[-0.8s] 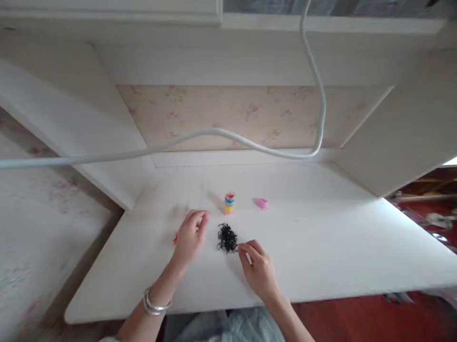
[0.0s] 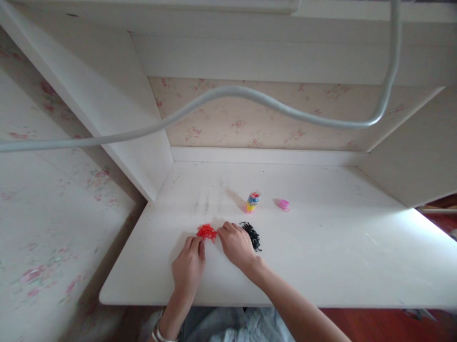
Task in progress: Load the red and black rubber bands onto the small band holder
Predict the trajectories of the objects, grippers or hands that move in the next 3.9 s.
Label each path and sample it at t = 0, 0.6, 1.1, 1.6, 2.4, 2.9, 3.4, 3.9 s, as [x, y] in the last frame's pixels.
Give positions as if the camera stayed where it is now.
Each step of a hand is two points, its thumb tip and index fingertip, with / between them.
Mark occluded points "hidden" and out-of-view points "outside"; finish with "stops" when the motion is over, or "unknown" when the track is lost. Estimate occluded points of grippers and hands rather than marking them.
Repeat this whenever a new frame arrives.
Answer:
red rubber band: [216, 232] [226, 228] [241, 211] [256, 193] [259, 193] hidden hidden hidden
red rubber band: hidden hidden hidden hidden hidden [200, 225] [235, 207] [259, 191]
left hand: [203, 242]/[202, 239] [198, 241]/[197, 239] [198, 242]/[198, 239] [194, 240]/[193, 238] [195, 243]/[199, 236] [199, 232]/[198, 228] [233, 208]/[232, 207] [257, 190]/[258, 189]
right hand: [223, 234]/[221, 238] [234, 227]/[232, 231] [234, 230]/[232, 231] [261, 194]/[256, 195] [257, 210]/[251, 208] [238, 233]/[237, 238] [264, 241]/[257, 239] [282, 245]/[275, 244]

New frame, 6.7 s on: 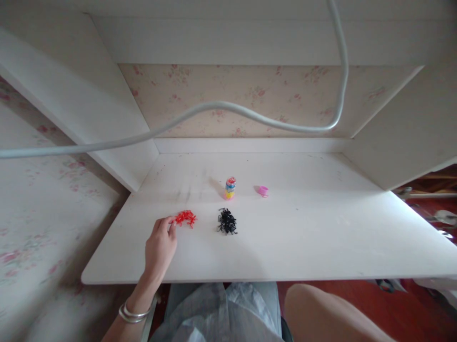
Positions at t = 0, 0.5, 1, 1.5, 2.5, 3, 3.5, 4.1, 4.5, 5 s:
red rubber band: hidden [177, 221] [180, 212] [230, 179] hidden hidden hidden hidden hidden hidden
red rubber band: hidden hidden hidden hidden hidden [207, 205] [230, 179] [228, 180] hidden hidden
red rubber band: hidden hidden hidden hidden hidden [198, 224] [197, 226] [195, 224] [195, 226] [205, 209]
left hand: [174, 225]/[175, 219] [175, 225]/[176, 218] [179, 214]/[180, 210] [227, 179]/[229, 179] [207, 186]/[208, 181] [190, 232]/[194, 227] [194, 229]/[196, 229] [191, 229]/[194, 227] [192, 229]/[195, 227] [201, 209]/[202, 207]

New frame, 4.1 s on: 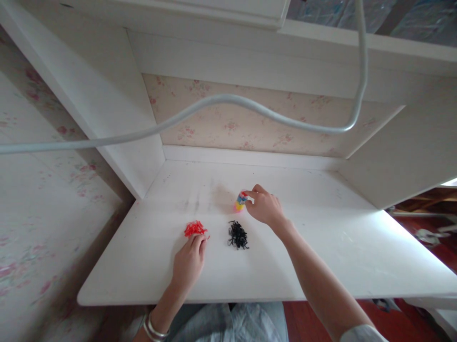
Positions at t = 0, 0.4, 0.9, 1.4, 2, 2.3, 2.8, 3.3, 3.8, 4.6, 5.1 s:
red rubber band: [208, 237] [208, 239] [221, 222] [248, 191] hidden hidden hidden hidden hidden hidden hidden
red rubber band: hidden hidden hidden hidden hidden hidden [205, 231] [208, 227] [243, 194] [245, 192] hidden
red rubber band: hidden hidden hidden hidden hidden hidden hidden hidden hidden [189, 233] [236, 199]
left hand: [205, 242]/[207, 240] [206, 242]/[207, 241] [218, 221]/[217, 220] [246, 191]/[246, 188] [229, 206]/[229, 204] [203, 248]/[205, 246] [190, 239]/[188, 235] [186, 239]/[185, 236] [186, 238]/[187, 236] [188, 238]/[188, 235] [233, 204]/[233, 203]
right hand: [250, 201]/[243, 193] [249, 202]/[243, 198] [262, 203]/[254, 197] [266, 241]/[259, 240] [265, 241]/[258, 239] [240, 237]/[233, 237] [208, 230]/[210, 234] [214, 227]/[212, 229] [246, 200]/[243, 200] [261, 205]/[258, 208] [259, 231]/[254, 234]

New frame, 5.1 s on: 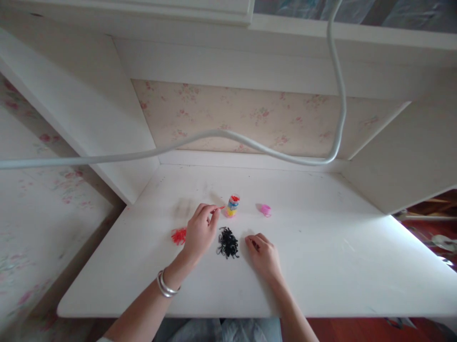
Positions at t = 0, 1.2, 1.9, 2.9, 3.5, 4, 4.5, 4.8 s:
red rubber band: [197, 236] [197, 236] [197, 234] [232, 198] hidden hidden hidden hidden
red rubber band: [187, 248] [187, 248] [190, 247] [188, 246] [226, 211] [237, 197] hidden hidden
left hand: [218, 211]/[219, 210] [182, 250]/[183, 245] [185, 254]/[188, 251] [182, 252]/[184, 250] [221, 212]/[223, 213] [237, 196]/[237, 199] [220, 201]/[222, 202] [191, 246]/[193, 245]
right hand: [249, 239]/[245, 242] [245, 238]/[241, 242] [200, 234]/[201, 238] [242, 202]/[240, 202] [246, 245]/[242, 245] [250, 244]/[245, 244] [250, 244]/[245, 244] [237, 247]/[232, 246]

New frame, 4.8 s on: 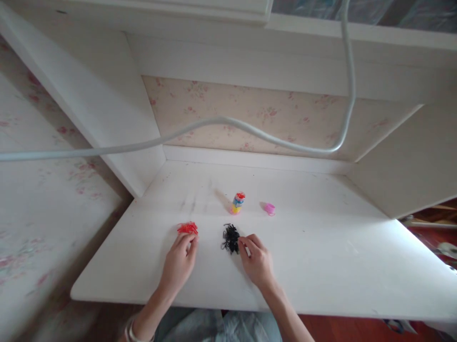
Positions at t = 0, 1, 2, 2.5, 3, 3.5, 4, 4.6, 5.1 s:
red rubber band: hidden [205, 225] [239, 194] [236, 195] hidden hidden hidden hidden hidden
red rubber band: hidden [187, 239] [189, 238] [189, 237] [189, 238] [212, 218] [238, 195] [244, 193] hidden
left hand: [197, 239]/[198, 239] [182, 240]/[183, 235] [187, 244]/[189, 241] [188, 243]/[189, 240] [187, 243]/[188, 241] [185, 239]/[187, 234] [234, 198]/[236, 198] [242, 190]/[244, 194] [197, 224]/[199, 224]
right hand: [242, 242]/[237, 242] [209, 227]/[208, 229] [244, 194]/[242, 194] [241, 203]/[236, 197] [241, 202]/[234, 199] [254, 202]/[247, 197] [262, 246]/[255, 245] [263, 243]/[257, 243] [252, 239]/[246, 239]

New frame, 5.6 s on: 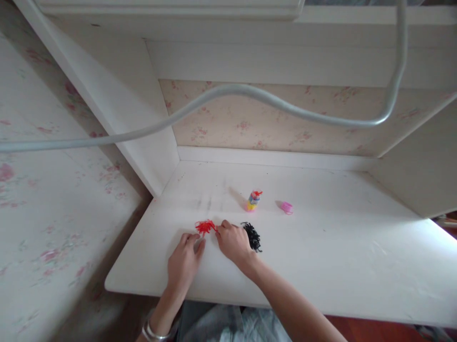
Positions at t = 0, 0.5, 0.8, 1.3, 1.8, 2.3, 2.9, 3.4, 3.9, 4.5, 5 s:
red rubber band: [215, 229] [240, 207] [257, 190] [256, 193] hidden hidden hidden hidden hidden hidden hidden
red rubber band: hidden hidden hidden hidden hidden hidden [224, 221] [261, 191] [262, 191] hidden hidden
left hand: [202, 241]/[199, 236] [198, 235]/[198, 232] [198, 235]/[198, 232] [198, 236]/[198, 233] [199, 236]/[198, 233] [199, 236]/[198, 233] [219, 223]/[220, 225] [257, 188]/[257, 189] [246, 193]/[247, 194] [205, 241]/[201, 235] [201, 233]/[202, 233]
right hand: [219, 233]/[220, 235] [246, 209]/[242, 211] [264, 193]/[259, 194] [265, 199]/[257, 195] [266, 200]/[260, 193] [265, 200]/[257, 192] [278, 203]/[270, 196] [283, 230]/[276, 227] [283, 230]/[276, 227] [222, 238]/[223, 237] [225, 223]/[225, 226]

